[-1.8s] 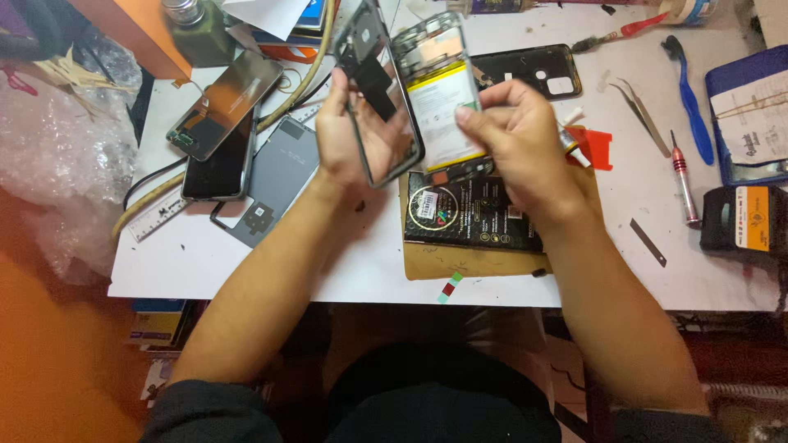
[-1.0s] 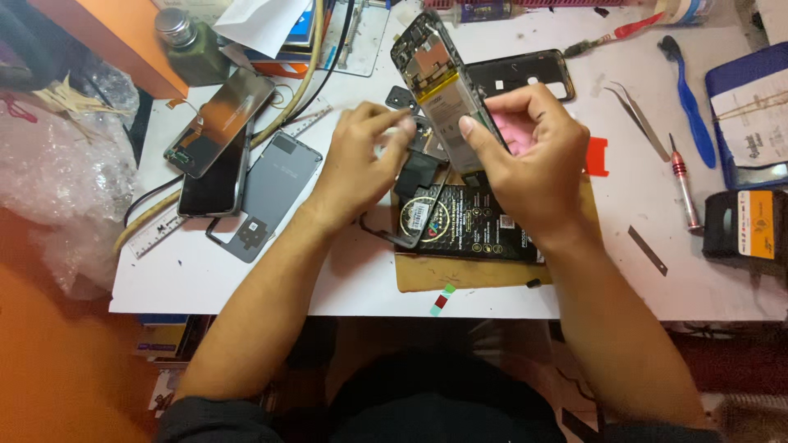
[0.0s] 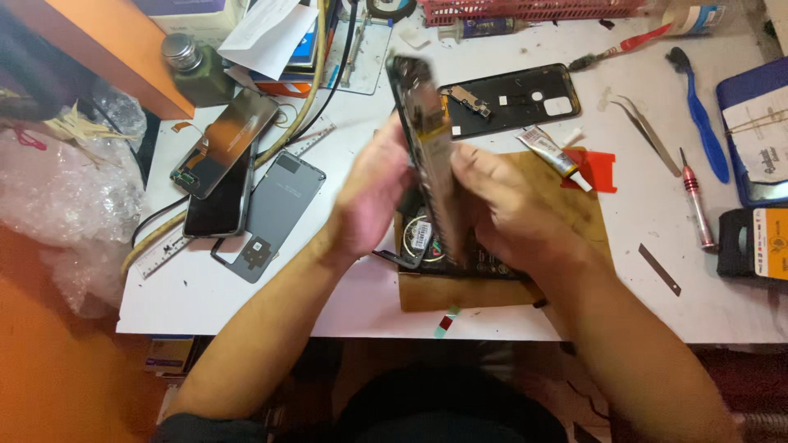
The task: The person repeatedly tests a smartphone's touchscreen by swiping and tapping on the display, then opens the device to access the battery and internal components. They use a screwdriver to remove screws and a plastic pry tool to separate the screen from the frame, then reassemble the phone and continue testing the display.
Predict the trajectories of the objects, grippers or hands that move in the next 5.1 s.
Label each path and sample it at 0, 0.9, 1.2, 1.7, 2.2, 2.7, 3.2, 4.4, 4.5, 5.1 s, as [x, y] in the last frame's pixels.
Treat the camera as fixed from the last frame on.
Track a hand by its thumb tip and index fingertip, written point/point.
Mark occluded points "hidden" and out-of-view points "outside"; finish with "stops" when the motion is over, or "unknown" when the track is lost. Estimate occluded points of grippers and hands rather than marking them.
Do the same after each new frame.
smartphone with exposed battery: [432, 160] [389, 152] [399, 156] [433, 168] [387, 138] [381, 154] [389, 164] [390, 163] [393, 163] [396, 166]
left hand: [400, 160]/[430, 108] [342, 133]/[441, 115] [361, 130]/[436, 169] [283, 112]/[427, 147] [391, 144]/[412, 134] [396, 152]/[399, 140] [401, 156]/[405, 147] [403, 159]/[406, 148] [405, 161]/[412, 151] [407, 165]/[412, 149]
right hand: [455, 154]/[435, 168] [418, 188]/[407, 184] [464, 156]/[481, 127] [459, 172]/[495, 152] [420, 188]/[451, 181] [431, 191]/[431, 186] [425, 200]/[428, 198] [422, 204]/[425, 205] [427, 206]/[427, 207] [429, 214]/[429, 207]

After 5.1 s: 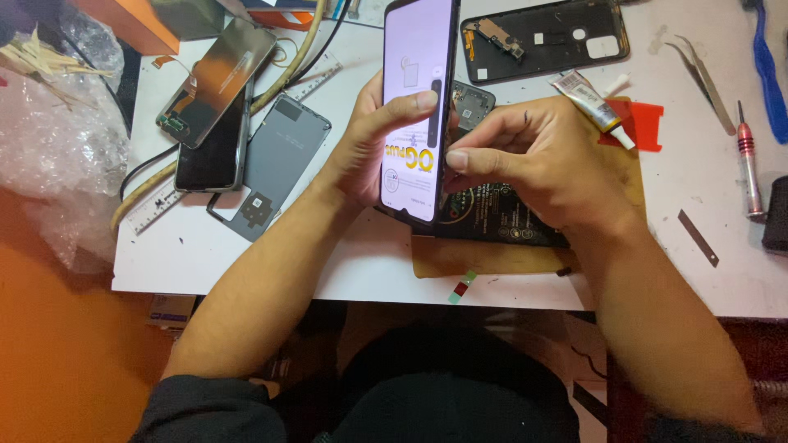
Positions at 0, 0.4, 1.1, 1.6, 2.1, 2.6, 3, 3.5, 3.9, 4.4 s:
smartphone with exposed battery: [417, 108] [417, 109] [415, 107] [414, 104] [414, 102] [414, 102] [418, 102] [440, 111] [432, 106] [412, 99]
left hand: [432, 106]/[435, 89] [432, 107]/[435, 88] [431, 106]/[432, 88] [418, 100]/[432, 84] [417, 99]/[431, 83] [417, 100]/[432, 83] [422, 101]/[433, 83] [421, 81]/[436, 99] [405, 72]/[424, 94] [385, 54]/[440, 75]
right hand: [453, 168]/[453, 160] [452, 169]/[452, 161] [450, 166]/[452, 163] [451, 162]/[453, 161] [449, 162]/[449, 160] [449, 164]/[449, 159] [453, 165]/[453, 161] [465, 109]/[482, 149] [453, 136]/[475, 140] [469, 129]/[468, 129]

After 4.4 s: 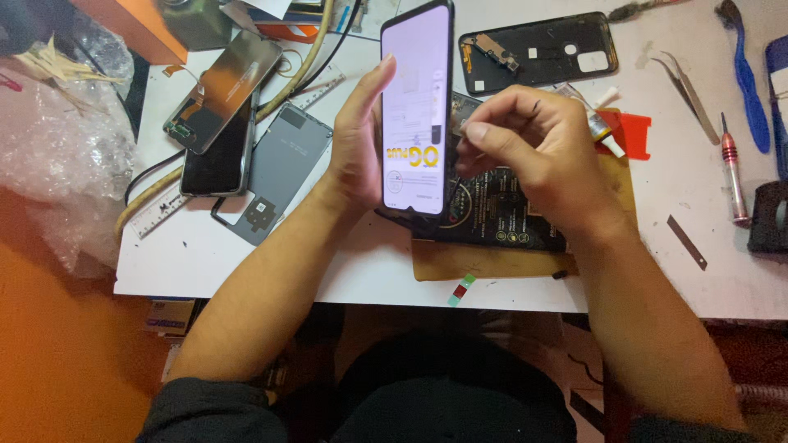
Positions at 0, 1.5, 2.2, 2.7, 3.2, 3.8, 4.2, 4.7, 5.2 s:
smartphone with exposed battery: [416, 108] [426, 123] [420, 113] [401, 83] [421, 101] [431, 109] [444, 93] [482, 69] [454, 128]
left hand: [392, 66]/[443, 87] [423, 105]/[431, 99] [415, 95]/[443, 105] [413, 87]/[415, 72] [448, 159]/[426, 34] [452, 165]/[447, 73] [326, 58]/[456, 27] [451, 125]/[455, 37] [440, 99]/[455, 79]
right hand: [471, 137]/[469, 137] [458, 159]/[461, 160] [459, 150]/[464, 154] [444, 142]/[454, 122] [496, 115]/[486, 106] [497, 132]/[478, 120] [488, 85]/[508, 93] [517, 74]/[504, 77] [472, 109]/[471, 128]

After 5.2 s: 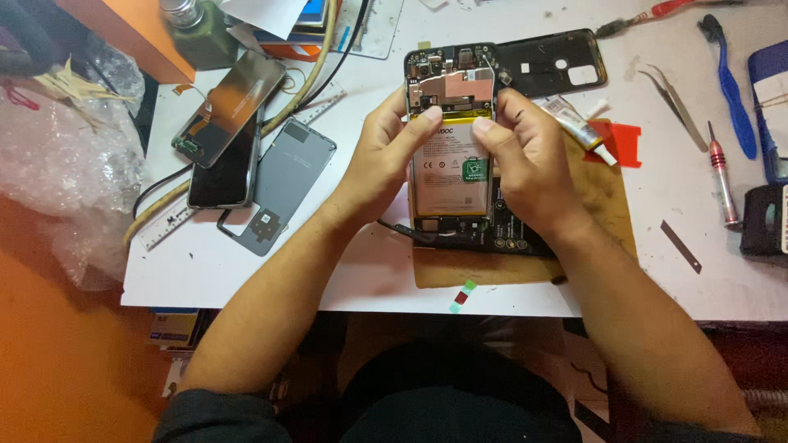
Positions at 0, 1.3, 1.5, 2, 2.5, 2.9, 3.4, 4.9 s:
smartphone with exposed battery: [451, 141] [436, 138] [412, 137] [410, 149] [396, 141] [390, 135] [372, 128] [421, 150]
left hand: [437, 114]/[451, 95] [441, 114]/[447, 96] [427, 90]/[451, 106] [405, 106]/[449, 138] [382, 86]/[432, 98] [362, 81]/[416, 117] [333, 80]/[393, 102] [426, 140]/[463, 135]
right hand: [467, 123]/[467, 141] [491, 112]/[465, 149] [463, 126]/[450, 135] [423, 132]/[445, 55] [410, 184]/[389, 136] [413, 206]/[392, 156] [387, 214]/[376, 156] [450, 145]/[451, 154]

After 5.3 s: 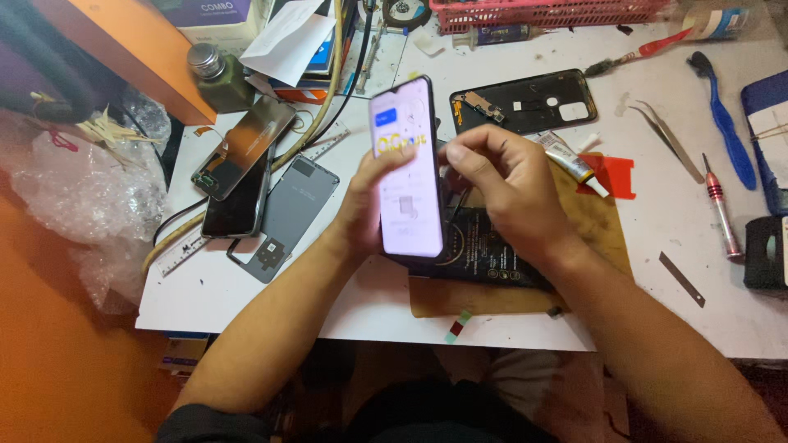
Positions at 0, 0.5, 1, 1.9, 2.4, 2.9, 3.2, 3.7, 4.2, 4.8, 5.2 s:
smartphone with exposed battery: [408, 169] [408, 139] [424, 139] [404, 148] [416, 154] [423, 167] [431, 174] [422, 200] [423, 151] [405, 166] [406, 168]
left hand: [413, 159]/[428, 147] [355, 146]/[415, 113] [384, 126]/[459, 118] [389, 132]/[421, 134] [403, 134]/[462, 162] [422, 142]/[426, 159] [431, 150]/[434, 164] [434, 157]/[468, 177] [431, 175]/[439, 169] [410, 165]/[422, 170] [409, 168]/[427, 187]
right hand: [454, 155]/[446, 164] [447, 161]/[434, 143] [423, 178]/[434, 170] [432, 186]/[418, 159] [442, 170]/[423, 150] [445, 162]/[448, 167] [457, 157]/[457, 155] [438, 202]/[448, 163] [443, 176]/[469, 169] [440, 190]/[438, 191] [436, 208]/[439, 205]

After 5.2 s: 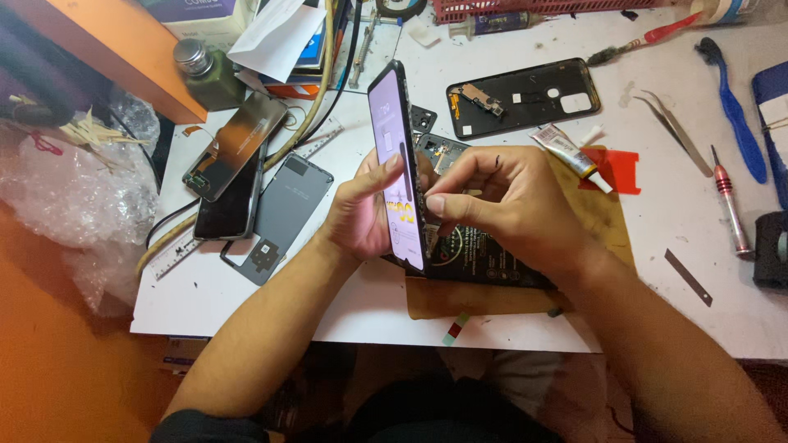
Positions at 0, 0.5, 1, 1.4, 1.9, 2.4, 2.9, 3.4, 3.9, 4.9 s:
smartphone with exposed battery: [398, 167] [402, 171] [403, 170] [404, 169] [407, 168] [404, 167] [405, 166] [407, 165] [407, 164] [380, 138]
left hand: [401, 168]/[420, 186] [404, 182]/[430, 168] [405, 182]/[431, 163] [407, 181]/[427, 162] [416, 179]/[424, 143] [412, 178]/[423, 141] [413, 177]/[424, 140] [415, 177]/[420, 141] [416, 175]/[421, 140] [387, 132]/[390, 123]
right hand: [430, 209]/[433, 205] [436, 215]/[448, 215] [440, 218]/[452, 214] [439, 217]/[451, 214] [436, 218]/[444, 211] [435, 213]/[442, 208] [438, 204]/[443, 203] [446, 193]/[450, 194] [447, 192]/[451, 191] [433, 156]/[429, 155]

